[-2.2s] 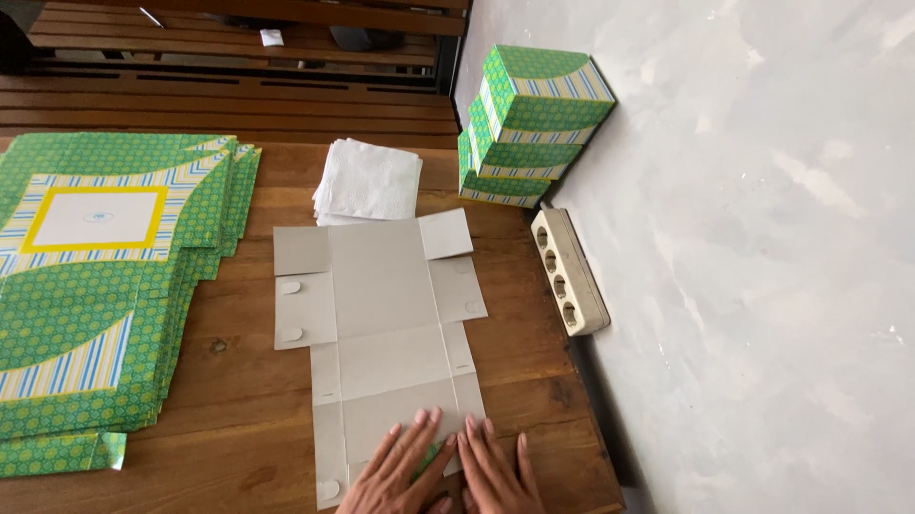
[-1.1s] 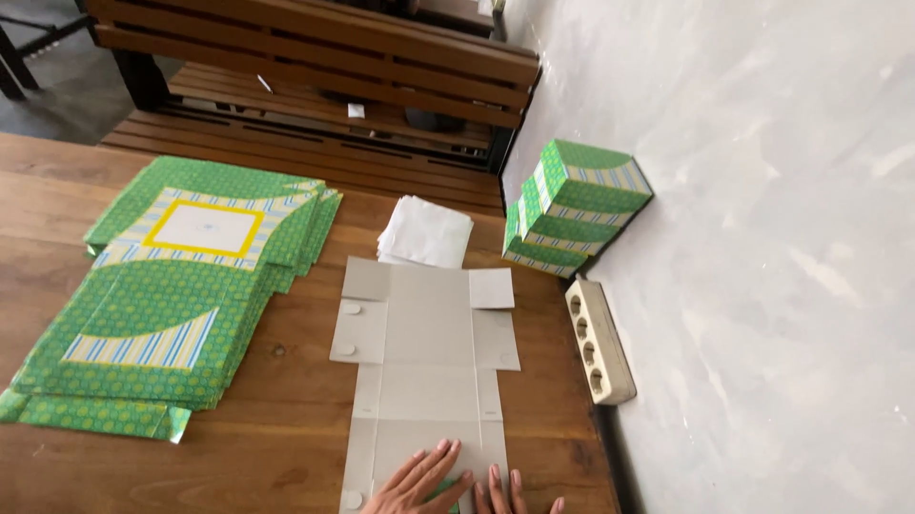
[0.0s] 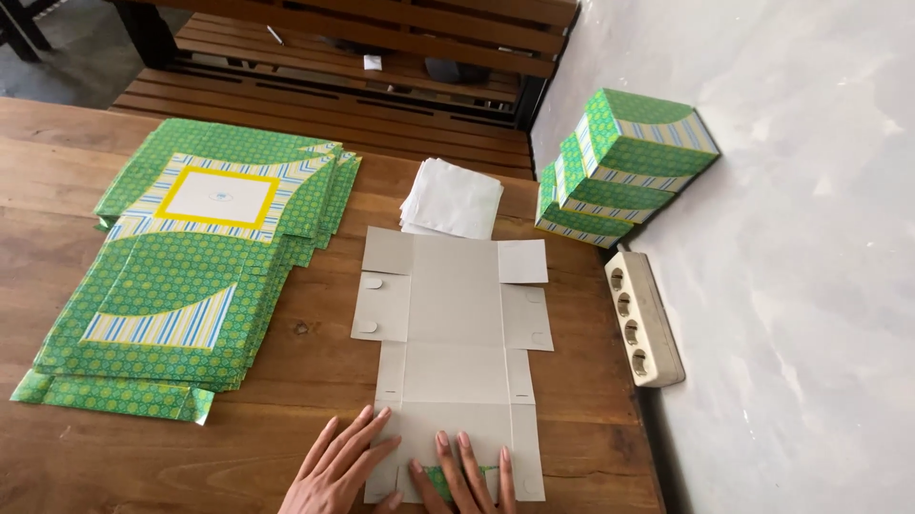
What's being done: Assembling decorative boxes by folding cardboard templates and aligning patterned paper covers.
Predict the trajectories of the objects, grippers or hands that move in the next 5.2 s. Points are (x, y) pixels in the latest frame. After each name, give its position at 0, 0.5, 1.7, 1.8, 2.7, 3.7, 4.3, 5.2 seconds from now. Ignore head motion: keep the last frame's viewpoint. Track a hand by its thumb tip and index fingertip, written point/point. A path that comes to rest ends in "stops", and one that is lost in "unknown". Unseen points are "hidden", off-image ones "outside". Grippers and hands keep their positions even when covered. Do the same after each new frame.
left hand: (404, 488)/(402, 439) (406, 457)/(396, 419) (381, 479)/(378, 497) (395, 485)/(387, 489) outside/(470, 437) outside/(500, 436) (517, 484)/(514, 417) (517, 487)/(506, 412)
right hand: (401, 497)/(410, 459) (398, 495)/(407, 456) (553, 497)/(542, 501) (552, 497)/(535, 500) (541, 509)/(555, 450) (533, 510)/(518, 471) (540, 495)/(535, 490) (516, 422)/(533, 396)

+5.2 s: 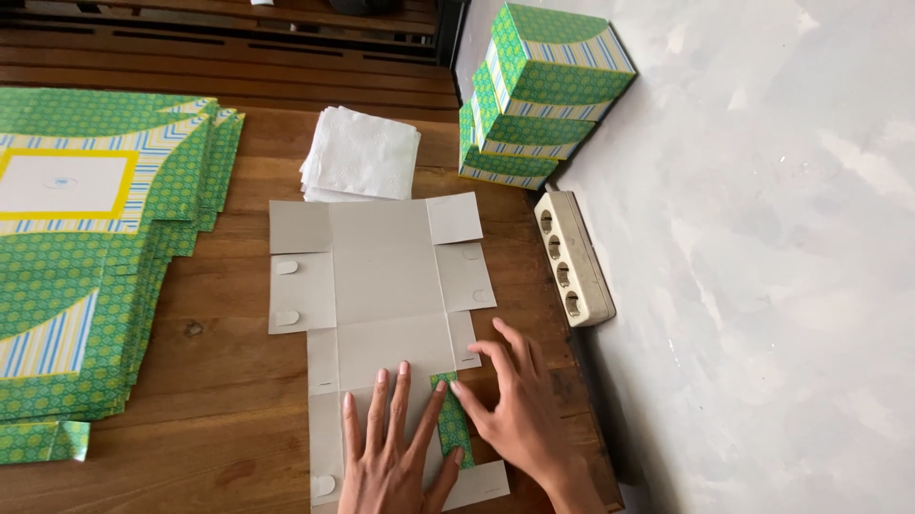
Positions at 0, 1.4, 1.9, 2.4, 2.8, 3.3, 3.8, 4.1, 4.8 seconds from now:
right hand: (455, 386)/(471, 356) (470, 439)/(475, 376) (468, 438)/(476, 377) (470, 434)/(477, 371) (466, 432)/(478, 365) (461, 402)/(483, 344) (471, 408)/(476, 367) (460, 393)/(469, 346) (463, 462)/(424, 389)

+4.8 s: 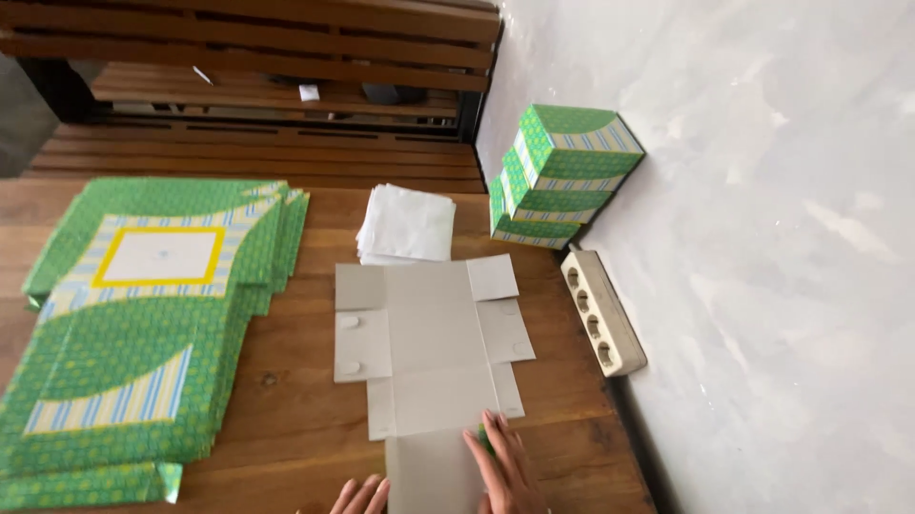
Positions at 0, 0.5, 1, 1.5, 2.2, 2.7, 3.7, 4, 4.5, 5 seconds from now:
flat cardboard box template, green patterned outside and grey inside: (443, 401) (451, 392) (458, 390) (457, 389) (457, 392) (458, 394) (459, 393) (458, 398) (484, 408) (479, 493)
left hand: (396, 500)/(389, 480) (411, 483)/(415, 473) (426, 441)/(418, 397) (432, 490)/(424, 387) (435, 500)/(430, 399) (419, 437)/(421, 393) (417, 443)/(434, 417) (409, 470)/(426, 430) (408, 474)/(390, 459) (388, 415)/(376, 391)
right hand: (507, 505)/(468, 430) (431, 507)/(423, 456) (441, 509)/(432, 456) (439, 506)/(431, 454) (443, 506)/(433, 455) (444, 508)/(435, 456) (462, 501)/(448, 462) (553, 483)/(503, 470) (592, 478)/(588, 468) (563, 377)/(574, 396)

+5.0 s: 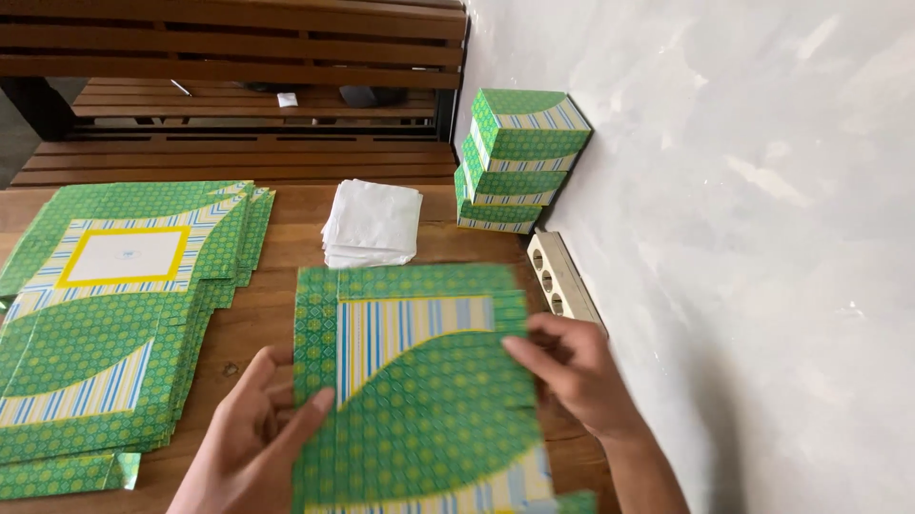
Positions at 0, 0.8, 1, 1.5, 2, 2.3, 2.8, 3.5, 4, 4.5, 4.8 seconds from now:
flat cardboard box template, green patterned outside and grey inside: (425, 464) (413, 434) (407, 427) (407, 429) (407, 430) (408, 430) (408, 434) stops
left hand: (333, 394)/(324, 373) (448, 432)/(439, 338) (446, 424)/(433, 337) (446, 424)/(435, 349) (447, 426)/(438, 364) (446, 427)/(437, 367) (447, 428)/(438, 366) (439, 421)/(437, 365) (362, 396)/(344, 323) (374, 389)/(327, 331) (362, 362)/(332, 336)
right hand: (507, 349)/(519, 366) (439, 348)/(457, 354) (433, 342)/(431, 333) (447, 333)/(432, 316) (450, 386)/(423, 306) (453, 404)/(421, 301) (447, 332)/(428, 307) (451, 398)/(424, 302) (438, 384)/(376, 332) (414, 372)/(373, 350) (396, 373)/(368, 348)

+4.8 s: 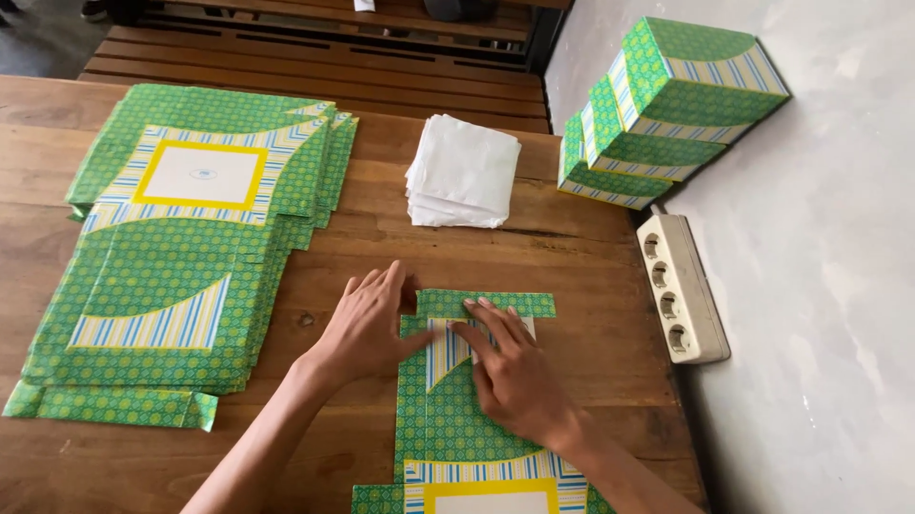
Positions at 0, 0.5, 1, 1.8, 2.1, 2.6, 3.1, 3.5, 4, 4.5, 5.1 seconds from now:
left hand: (440, 335)/(411, 301) (430, 317)/(419, 277) (443, 337)/(424, 277) (445, 323)/(426, 270) (444, 365)/(433, 275) (439, 388)/(437, 277) (445, 306)/(427, 277) (443, 351)/(431, 276) (441, 391)/(439, 275) (447, 318)/(432, 285) (449, 403)/(444, 300)
right hand: (478, 357)/(451, 324) (477, 351)/(460, 314) (477, 347)/(467, 305) (457, 354)/(459, 320) (457, 355)/(459, 321) (457, 356)/(460, 321) (457, 356)/(458, 321) (457, 357)/(459, 322) (456, 357)/(458, 323) (455, 357)/(458, 322) (526, 359)/(518, 296)

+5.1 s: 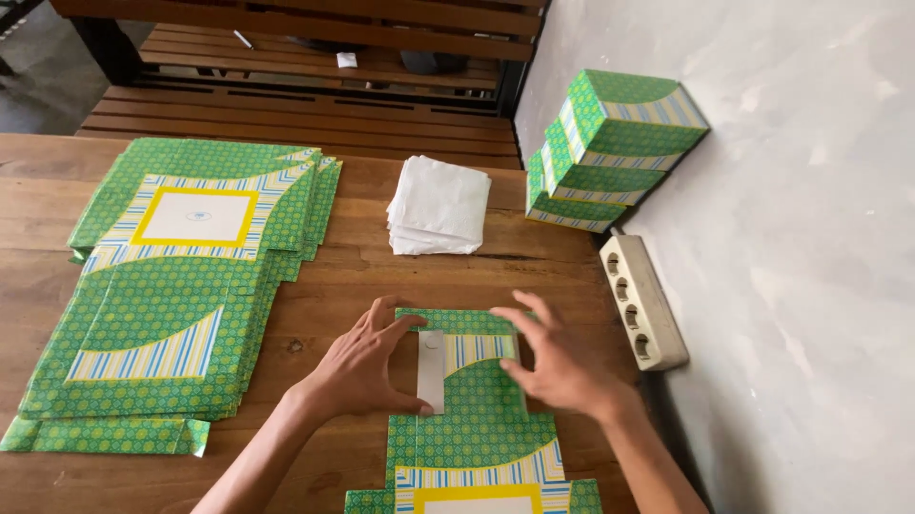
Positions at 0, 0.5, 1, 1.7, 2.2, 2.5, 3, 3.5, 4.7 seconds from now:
flat cardboard box template, green patterned outside and grey inside: (473, 447) (481, 455) (487, 427) (529, 417) (425, 442) (433, 433) (457, 430) (452, 423) (450, 444)
left hand: (431, 417)/(423, 320) (458, 432)/(432, 348) (419, 378)/(411, 314) outside outside (458, 488)/(458, 409) (506, 501)/(508, 366) (509, 498)/(507, 361) (499, 453)/(488, 419)
right hand: (500, 370)/(490, 313) (534, 370)/(526, 309) (546, 331)/(544, 270) (687, 411)/(659, 402) outside (557, 492)/(537, 482) (534, 428)/(529, 420) (529, 442)/(532, 423) (486, 472)/(499, 397)

